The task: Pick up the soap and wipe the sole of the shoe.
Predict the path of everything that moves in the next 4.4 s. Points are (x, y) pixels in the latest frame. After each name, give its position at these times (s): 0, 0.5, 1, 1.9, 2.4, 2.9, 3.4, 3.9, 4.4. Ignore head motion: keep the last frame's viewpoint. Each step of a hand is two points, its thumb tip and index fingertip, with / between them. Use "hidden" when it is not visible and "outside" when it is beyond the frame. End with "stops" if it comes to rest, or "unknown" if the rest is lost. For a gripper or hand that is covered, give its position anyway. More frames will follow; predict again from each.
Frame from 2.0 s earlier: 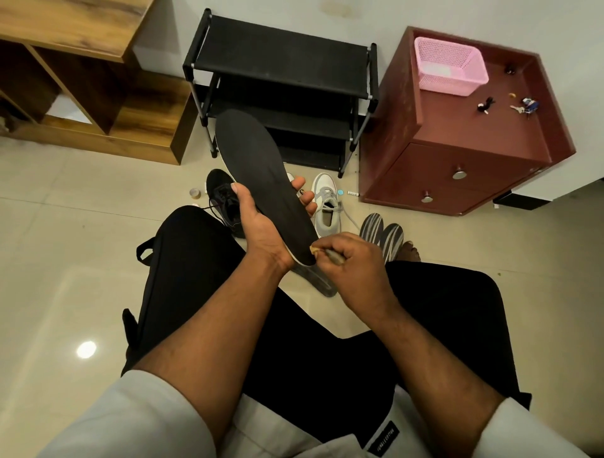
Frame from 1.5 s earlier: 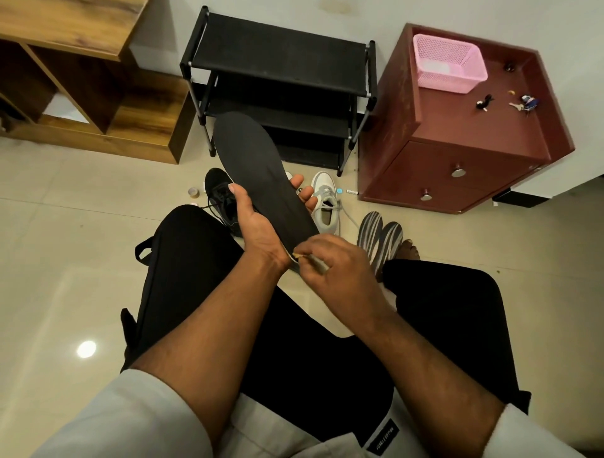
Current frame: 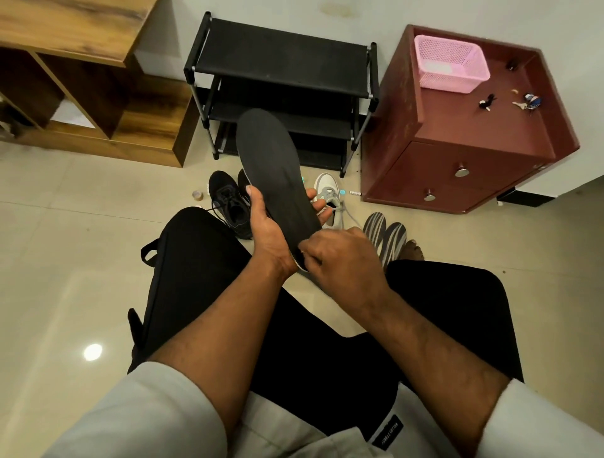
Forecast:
black insole: (279, 185) (286, 191) (291, 191) (288, 191) (297, 185) (295, 185) (290, 183) (304, 193) (295, 206)
small yellowish soap piece: (310, 253) (309, 254) (331, 241) (319, 239) (315, 241) (318, 233) (317, 226) (337, 235) (322, 246)
left hand: (256, 184)/(320, 196) (265, 185)/(326, 197) (270, 186)/(321, 193) (264, 183)/(324, 199) (271, 175)/(331, 192) (269, 177)/(330, 194) (261, 175)/(323, 192) (274, 173)/(331, 186) (258, 172)/(324, 188)
right hand: (303, 249)/(301, 253) (307, 254)/(303, 251) (323, 240)/(318, 236) (312, 237)/(308, 235) (308, 239)/(304, 234) (313, 233)/(308, 230) (310, 225)/(306, 221) (329, 233)/(327, 228) (311, 242)/(306, 238)

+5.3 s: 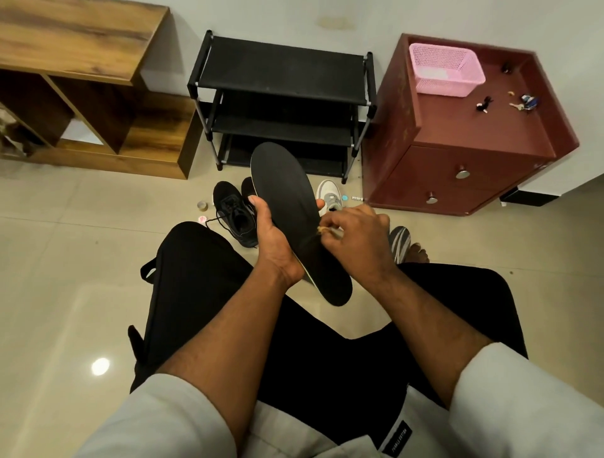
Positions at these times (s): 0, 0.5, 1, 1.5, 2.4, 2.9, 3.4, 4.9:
black insole: (298, 222) (294, 221) (299, 223) (308, 226) (314, 233) (315, 233) (313, 245) (322, 249)
small yellowish soap piece: (330, 231) (312, 245) (312, 241) (330, 229) (331, 226) (328, 227) (316, 238) (325, 222)
left hand: (258, 190)/(329, 199) (255, 190)/(330, 199) (262, 193)/(330, 201) (276, 192)/(332, 199) (285, 196)/(333, 199) (291, 206)/(325, 190) (276, 186)/(324, 193) (274, 188)/(326, 194)
right hand: (321, 228)/(318, 222) (303, 242)/(297, 238) (305, 240)/(300, 237) (321, 226)/(317, 223) (323, 225)/(320, 221) (320, 224)/(314, 221) (308, 234)/(302, 230) (317, 217)/(313, 214)

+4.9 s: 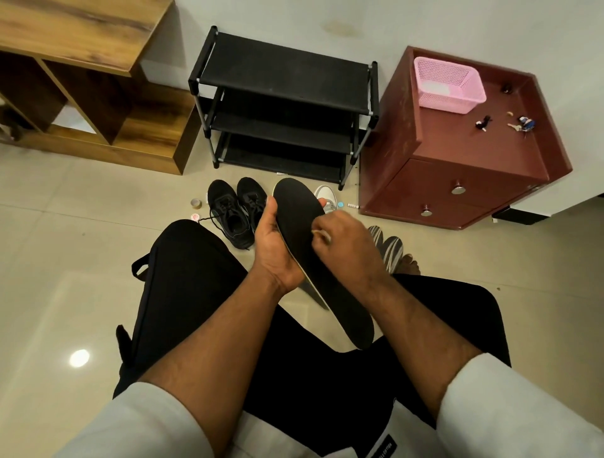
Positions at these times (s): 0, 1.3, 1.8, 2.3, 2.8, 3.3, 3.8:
black insole: (317, 263) (316, 262) (314, 262) (317, 274) (320, 277) (323, 271) (327, 271)
small yellowish soap piece: (322, 235) (313, 236) (300, 243) (298, 243) (293, 238) (315, 226) (337, 217)
left hand: (272, 197)/(324, 206) (268, 200)/(311, 199) (268, 202)/(314, 202) (271, 204)/(313, 198) (278, 205)/(319, 198) (277, 203)/(316, 198) (281, 203)/(323, 200)
right hand: (314, 230)/(309, 226) (305, 235)/(299, 230) (294, 241)/(287, 238) (290, 243)/(283, 240) (285, 235)/(277, 231) (305, 225)/(299, 222) (329, 216)/(325, 210)

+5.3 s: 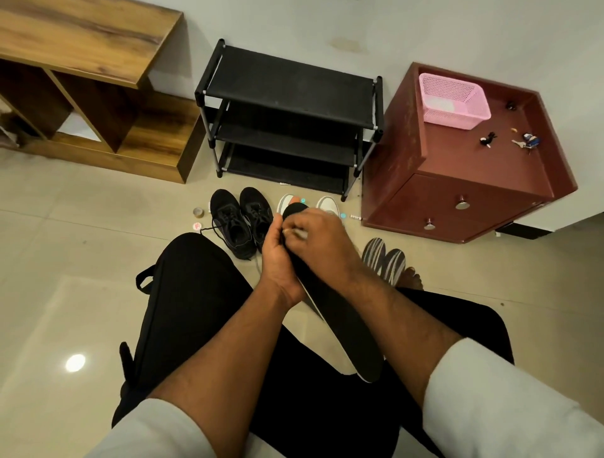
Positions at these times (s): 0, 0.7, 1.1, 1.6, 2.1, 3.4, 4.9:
black insole: (328, 295) (335, 288) (311, 264) (275, 304) (258, 310) (276, 288) (276, 288)
worn grey insole: (312, 306) (312, 306) (312, 306) (312, 306) (312, 306) (309, 260) (306, 339)
small yellowish soap piece: (296, 232) (324, 207) (327, 259) (323, 281) (316, 279) (345, 230) (370, 244)
left hand: (280, 215)/(313, 211) (287, 219)/(323, 212) (280, 205)/(305, 217) (275, 265)/(273, 264) (265, 275)/(253, 273) (311, 185)/(336, 199) (340, 251)/(382, 275)
right hand: (288, 230)/(282, 230) (318, 203)/(315, 206) (323, 260)/(318, 256) (323, 284)/(321, 281) (315, 281)/(313, 279) (337, 221)/(338, 215) (365, 241)/(357, 237)

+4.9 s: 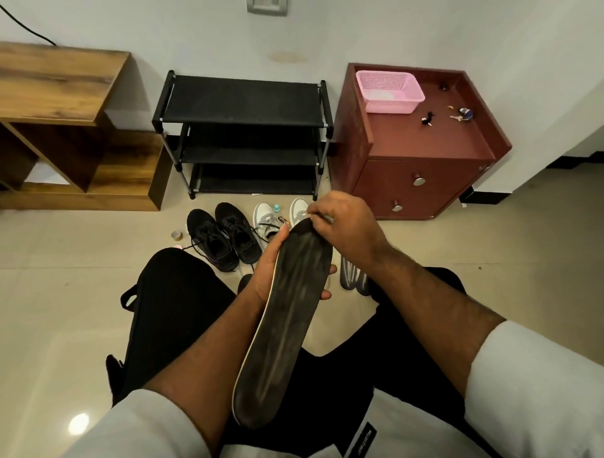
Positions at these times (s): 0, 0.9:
left hand: (293, 227)/(335, 242) (277, 221)/(321, 232)

